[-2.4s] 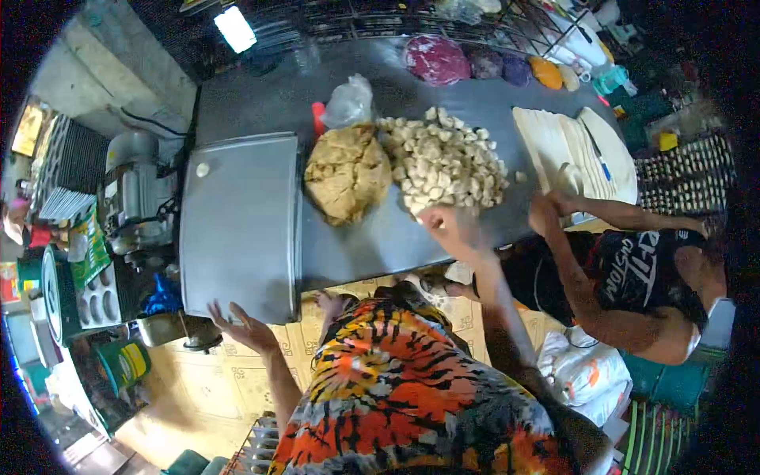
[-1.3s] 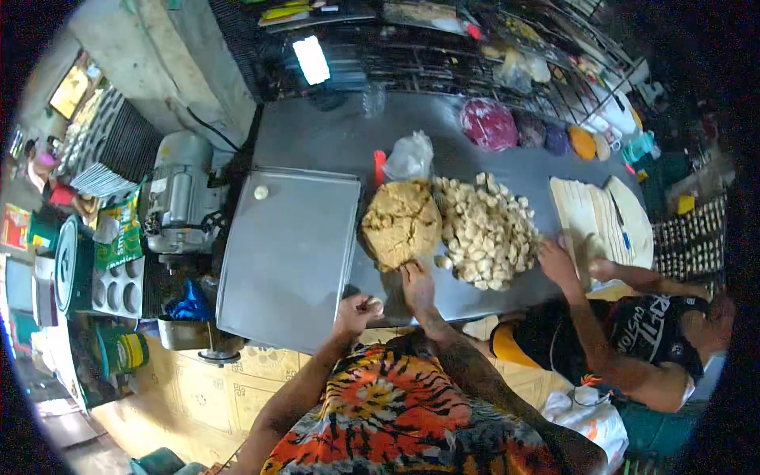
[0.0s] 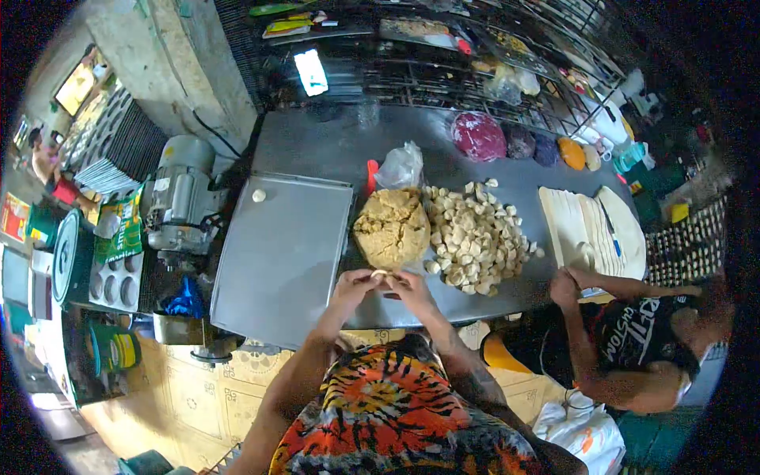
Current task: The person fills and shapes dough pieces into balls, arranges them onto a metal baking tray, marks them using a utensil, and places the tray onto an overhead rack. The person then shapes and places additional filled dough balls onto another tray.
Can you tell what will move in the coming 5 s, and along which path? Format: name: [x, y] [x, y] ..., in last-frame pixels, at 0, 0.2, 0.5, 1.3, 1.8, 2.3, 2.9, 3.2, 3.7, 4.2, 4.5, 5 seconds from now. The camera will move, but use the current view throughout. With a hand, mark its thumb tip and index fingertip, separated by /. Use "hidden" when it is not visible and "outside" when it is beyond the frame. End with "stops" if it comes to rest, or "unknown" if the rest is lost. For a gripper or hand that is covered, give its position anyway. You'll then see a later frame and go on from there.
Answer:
small pale dough piece: [379, 274] [383, 278] [401, 276] [380, 263] [284, 230] [269, 218] [253, 206] stops
small pale dough piece: hidden hidden hidden hidden hidden hidden [422, 269] [365, 305] [365, 322] [379, 305] [390, 278] [380, 276]
left hand: [377, 279]/[379, 281] [380, 278]/[380, 275] [398, 282]/[399, 276] [381, 270]/[378, 258] [278, 232]/[275, 227] [259, 221]/[254, 206] [389, 291]/[390, 285] [367, 306]/[367, 301] [369, 326]/[367, 325] [385, 309]/[381, 306] [399, 288]/[397, 283] [378, 280]/[375, 275]
right hand: [388, 288]/[384, 281] [392, 285]/[389, 274] [413, 279]/[409, 269] [391, 263]/[387, 259] [309, 236]/[300, 229] [411, 270]/[404, 261] [424, 276]/[424, 273] [392, 281]/[399, 269] [393, 272]/[396, 270] [405, 287]/[405, 286] [397, 285]/[394, 283] [388, 282]/[386, 277]

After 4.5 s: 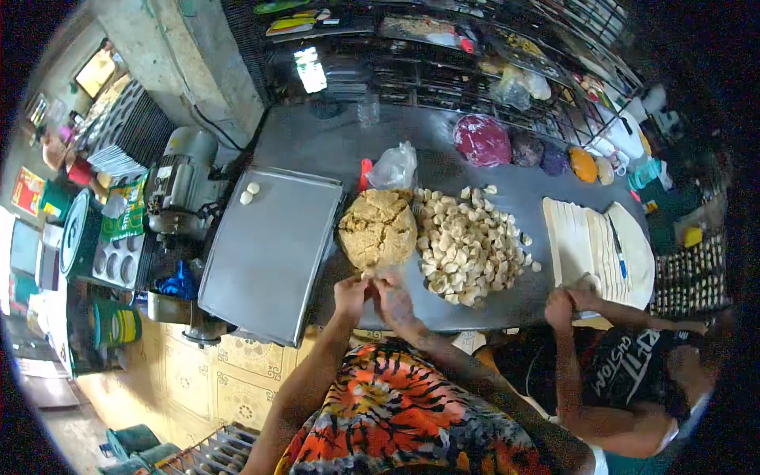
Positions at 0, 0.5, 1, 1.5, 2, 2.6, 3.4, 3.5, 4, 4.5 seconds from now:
small pale dough piece: [367, 279] [357, 276] [382, 284] [366, 277] [300, 235] [263, 189] stops
small pale dough piece: hidden hidden hidden hidden hidden hidden [371, 307] [354, 313] [341, 319] [355, 295]
left hand: [373, 290]/[373, 285] [353, 280]/[352, 275] [379, 294]/[380, 290] [374, 289]/[373, 277] [295, 236]/[297, 232] [265, 198]/[270, 189] [367, 306]/[366, 301] [353, 314]/[352, 310] [341, 323]/[338, 323] [357, 298]/[360, 304]
right hand: [374, 287]/[372, 284] [364, 282]/[363, 277] [389, 288]/[386, 280] [374, 287]/[370, 282] [312, 238]/[307, 232] [384, 271]/[381, 261] [380, 291]/[376, 287] [365, 287]/[364, 281] [359, 279]/[361, 273] [373, 283]/[368, 281]

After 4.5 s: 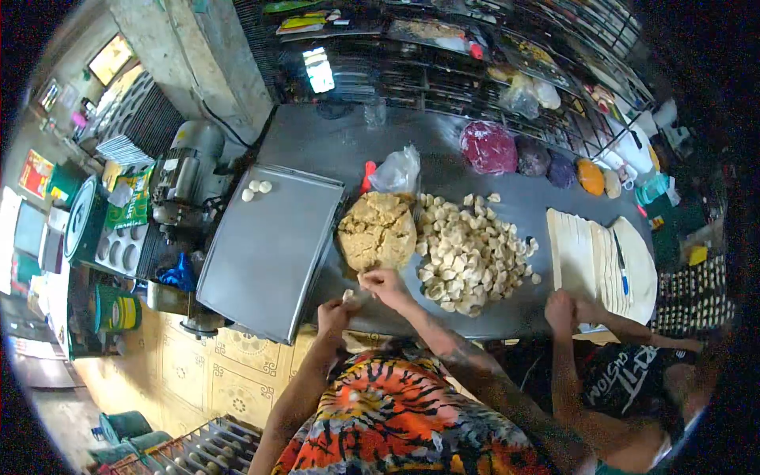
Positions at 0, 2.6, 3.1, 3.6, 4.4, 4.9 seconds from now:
small pale dough piece: [350, 297] [252, 188] [258, 197] stops
small pale dough piece: hidden hidden [422, 265] [370, 300] [316, 318] [365, 286]
left hand: [352, 299]/[354, 305] [251, 197]/[250, 185] [266, 203]/[260, 189] [362, 302]/[365, 296] [327, 324]/[327, 324] [357, 286]/[362, 292]
right hand: [369, 286]/[364, 284] [313, 235]/[310, 225] [425, 273]/[424, 269] [378, 302]/[375, 296] [362, 283]/[362, 281] [367, 297]/[365, 287]

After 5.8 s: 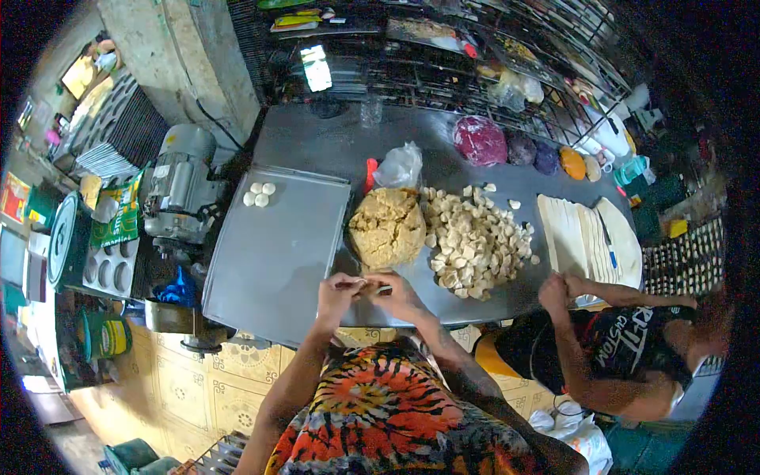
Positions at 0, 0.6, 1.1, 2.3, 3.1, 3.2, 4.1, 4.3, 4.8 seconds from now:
small pale dough piece: [361, 283] [390, 283] [331, 254] [281, 189] stops
small pale dough piece: hidden hidden hidden hidden [377, 295] [369, 296] [356, 310] [359, 309] [404, 279]
left hand: [360, 285]/[361, 282] [398, 292]/[397, 285] [325, 257]/[323, 253] [353, 278]/[353, 265] [377, 305]/[375, 297] [371, 304]/[370, 297] [361, 314]/[357, 313] [362, 311]/[359, 311] [404, 286]/[401, 283]
right hand: [371, 293]/[369, 281] [401, 296]/[397, 285] [337, 251]/[330, 246] [466, 258]/[466, 248] [394, 303]/[392, 292] [398, 306]/[396, 299] [399, 253]/[401, 246] [400, 256]/[401, 253] [402, 283]/[402, 275]

